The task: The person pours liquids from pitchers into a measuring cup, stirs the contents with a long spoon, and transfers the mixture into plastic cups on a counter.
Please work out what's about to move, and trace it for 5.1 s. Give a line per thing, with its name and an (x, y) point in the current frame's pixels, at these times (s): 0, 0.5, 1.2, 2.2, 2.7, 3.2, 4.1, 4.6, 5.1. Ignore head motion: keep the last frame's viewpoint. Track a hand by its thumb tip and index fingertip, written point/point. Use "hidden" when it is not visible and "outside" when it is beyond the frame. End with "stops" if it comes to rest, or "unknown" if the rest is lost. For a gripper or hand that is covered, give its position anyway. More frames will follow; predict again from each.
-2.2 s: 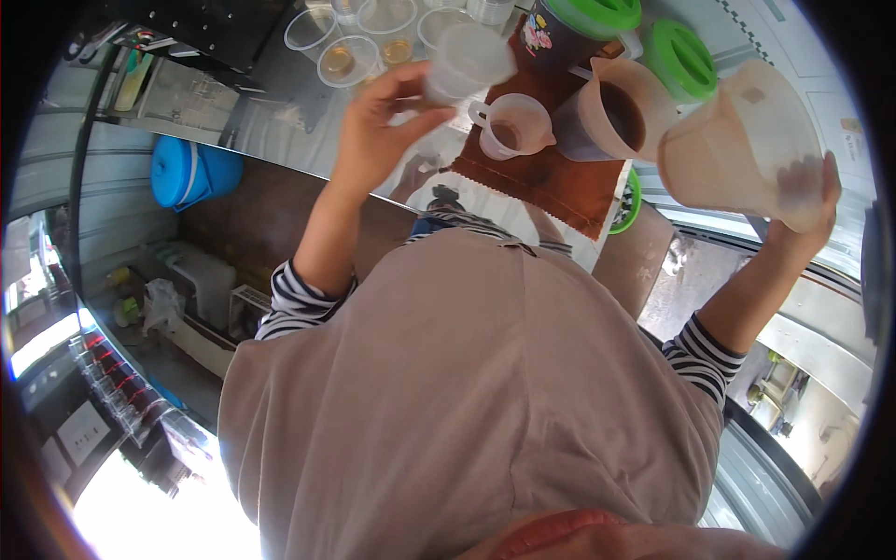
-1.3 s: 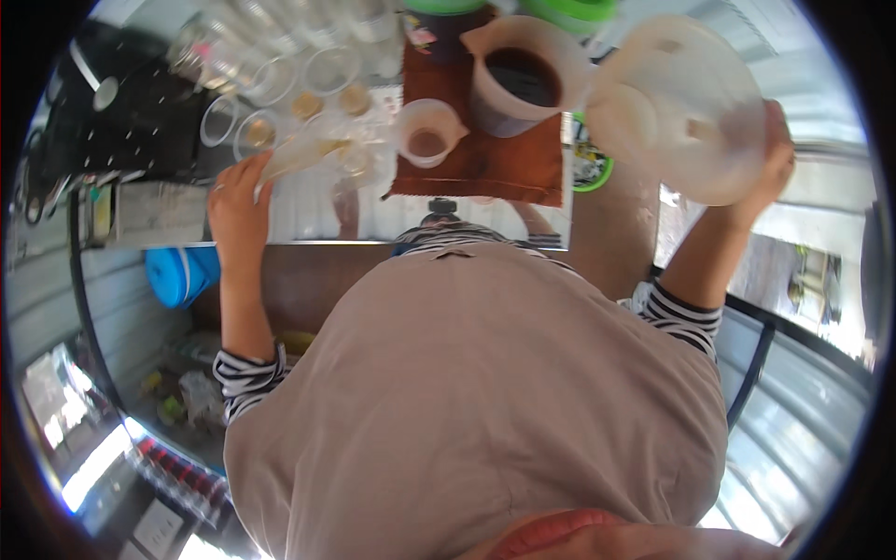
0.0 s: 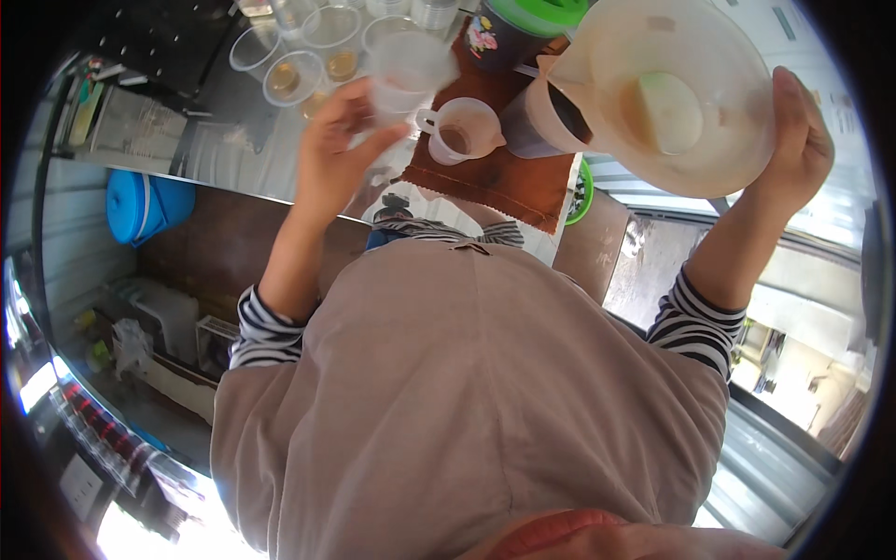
clear plastic double-ended jigger: (399, 84) (493, 105) (508, 110) (515, 112) (529, 128) (537, 144) (291, 96) (303, 124) (304, 124)
medium translucent plastic pitcher: (665, 98) (644, 56) (631, 53) (605, 65) (632, 91) (655, 147) (560, 189) (545, 198) (543, 198)
left hand: (402, 130)/(385, 83) (487, 140)/(485, 84) (496, 142)/(497, 94) (502, 144)/(506, 97) (515, 154)/(521, 110) (523, 174)/(534, 129) (311, 132)/(288, 101) (305, 150)/(286, 120) (301, 145)/(298, 111)
right hand: (778, 69)/(765, 83) outside outside/(723, 8) outside/(689, 13) (661, 37)/(708, 51) (730, 112)/(747, 155) (620, 198)/(603, 193) (596, 201)/(580, 204) (593, 200)/(577, 203)

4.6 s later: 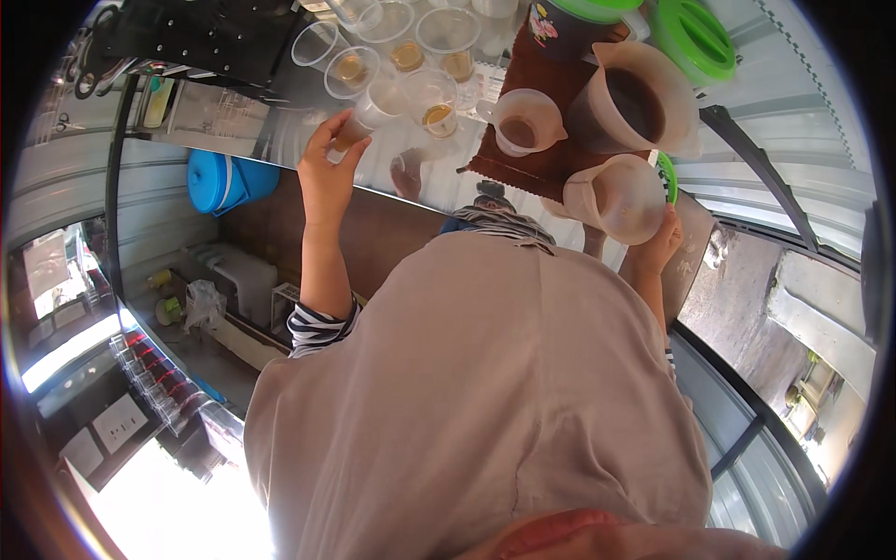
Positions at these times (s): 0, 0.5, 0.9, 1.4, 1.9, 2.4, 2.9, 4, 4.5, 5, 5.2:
clear plastic double-ended jigger: (364, 116) (363, 117) (366, 116) (369, 113) (366, 113) (371, 111) (389, 44) (386, 20) (340, 23) stops

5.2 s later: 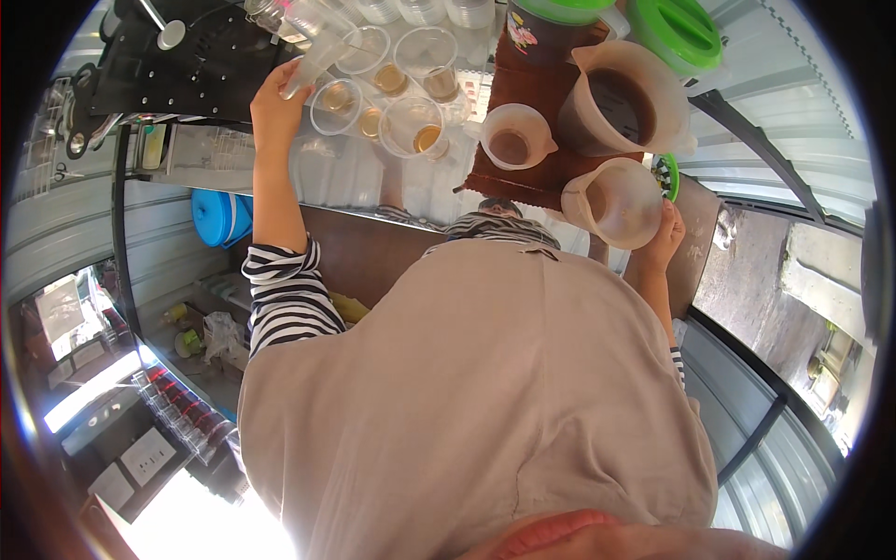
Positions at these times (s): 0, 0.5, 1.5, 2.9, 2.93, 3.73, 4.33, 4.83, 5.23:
clear plastic double-ended jigger: (318, 57) (267, 87) (273, 87) (534, 164) (558, 175) (612, 203) stops
large translucent pitcher of dark tea: (623, 102) (623, 102) (623, 102) (623, 102) (623, 102) (623, 102) (623, 101) (652, 110) (668, 138)
left hand: (309, 85)/(297, 62) (266, 108)/(252, 87) (254, 108)/(256, 81) (555, 185)/(556, 148) (573, 195)/(575, 158) (456, 148)/(443, 143) (479, 128)/(464, 121) (479, 137)/(475, 142) (492, 141)/(487, 147)
right hand: (667, 201)/(652, 213) (669, 203)/(651, 202) (667, 203)/(651, 207) (654, 195)/(641, 203) (654, 195)/(641, 204) (683, 120)/(671, 121) (684, 123)/(673, 116) (735, 120)/(718, 119) (770, 129)/(746, 140)

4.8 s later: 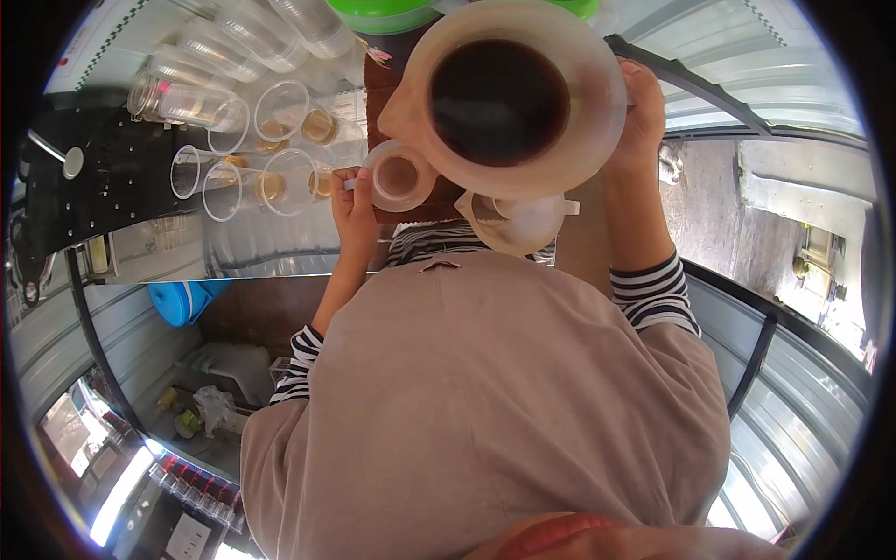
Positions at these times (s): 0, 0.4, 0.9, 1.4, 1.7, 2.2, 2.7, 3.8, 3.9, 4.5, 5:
large translucent pitcher of dark tea: (504, 101) (513, 140) (512, 143) (502, 104) (485, 76) (519, 74) (488, 94) stops
small translucent measuring jug: (398, 176) (373, 176) (383, 175) (391, 175) stops
left hand: (362, 172)/(361, 178) (370, 177)/(368, 183) (358, 169)/(362, 177) (351, 183)/(362, 169) (346, 223)/(360, 205) (329, 281)/(348, 264) (222, 336)/(228, 325) (90, 186)/(82, 178) (90, 169)/(84, 160) (65, 152)/(64, 146) unknown
right hand: (626, 69)/(605, 76) (668, 71)/(637, 94) (683, 75)/(625, 59) (635, 49)/(604, 54) (585, 53)/(571, 52) (586, 66)/(568, 58) (329, 130)/(346, 112) (160, 264)/(162, 257) (162, 270)/(162, 262) (251, 334)/(254, 328) (261, 325)/(263, 320)

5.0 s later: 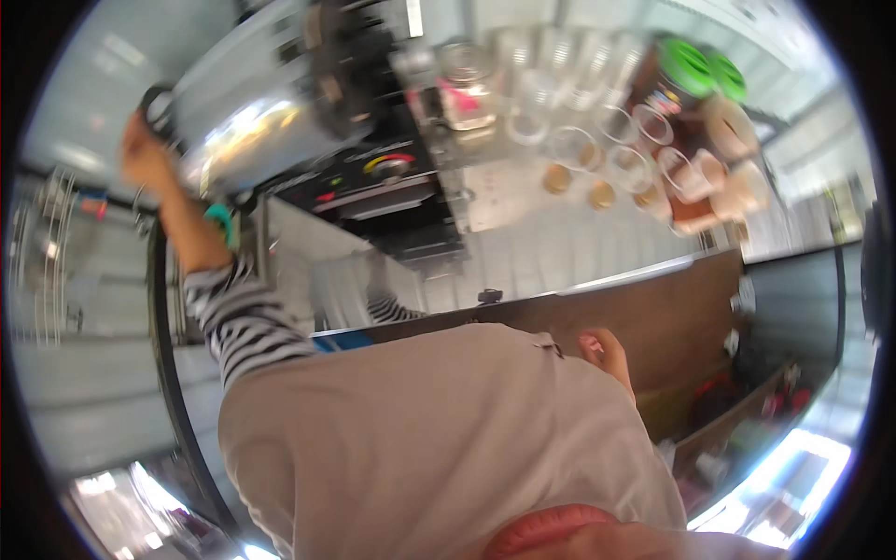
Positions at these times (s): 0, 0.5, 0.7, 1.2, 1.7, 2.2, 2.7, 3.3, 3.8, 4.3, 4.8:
long twisted metal bar spoon: hidden hidden (726, 252) (775, 260) (792, 193) (766, 128) (754, 127) stops
right hand: (585, 342)/(585, 336) (638, 314)/(632, 305) (727, 322)/(707, 298) (792, 274)/(774, 282) (810, 198)/(808, 208) (812, 142)/(797, 136) (775, 129)/(764, 131) (768, 126)/(758, 128) stops

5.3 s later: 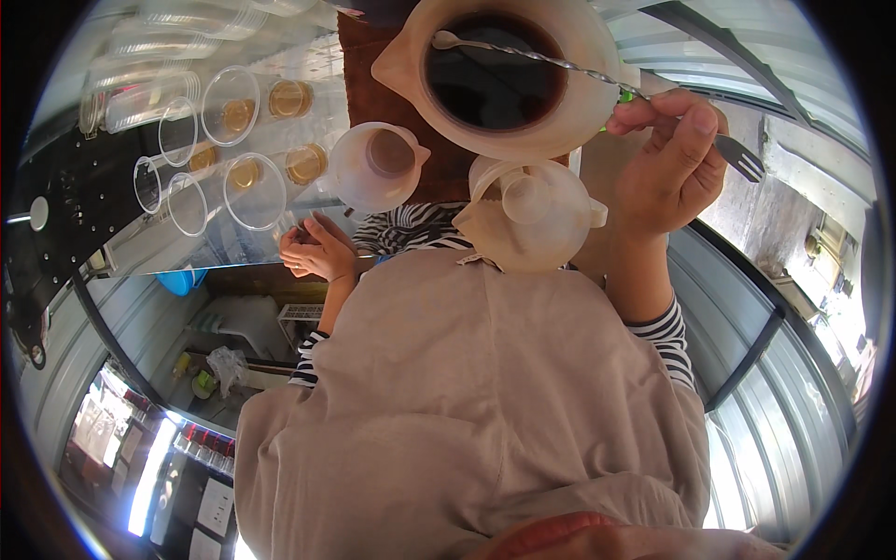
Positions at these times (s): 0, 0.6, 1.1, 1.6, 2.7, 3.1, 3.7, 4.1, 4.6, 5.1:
large translucent pitcher of dark tea: (497, 70) (497, 70) (497, 70) (497, 70) (432, 167) (317, 325) (301, 347) (343, 353) (314, 412) (377, 366)
small translucent measuring jug: (377, 167) (377, 167) (377, 167) (377, 167) (335, 174) (319, 205) (303, 214) (307, 216) (312, 219) (310, 230)
long twisted metal bar spoon: (602, 77) (619, 84) (585, 278) (553, 249) stops
left hand: (309, 219)/(295, 230) (309, 217)/(295, 229) (309, 212)/(295, 224) (339, 215)/(326, 197) (262, 164)/(292, 181) (249, 174)/(277, 205) (240, 187)/(267, 215) (242, 189)/(271, 217) (245, 191)/(274, 216) (244, 198)/(271, 226)
right hand: (707, 115)/(653, 99) (763, 154)/(714, 126) (603, 288)/(603, 281) (712, 161)/(673, 102) unknown

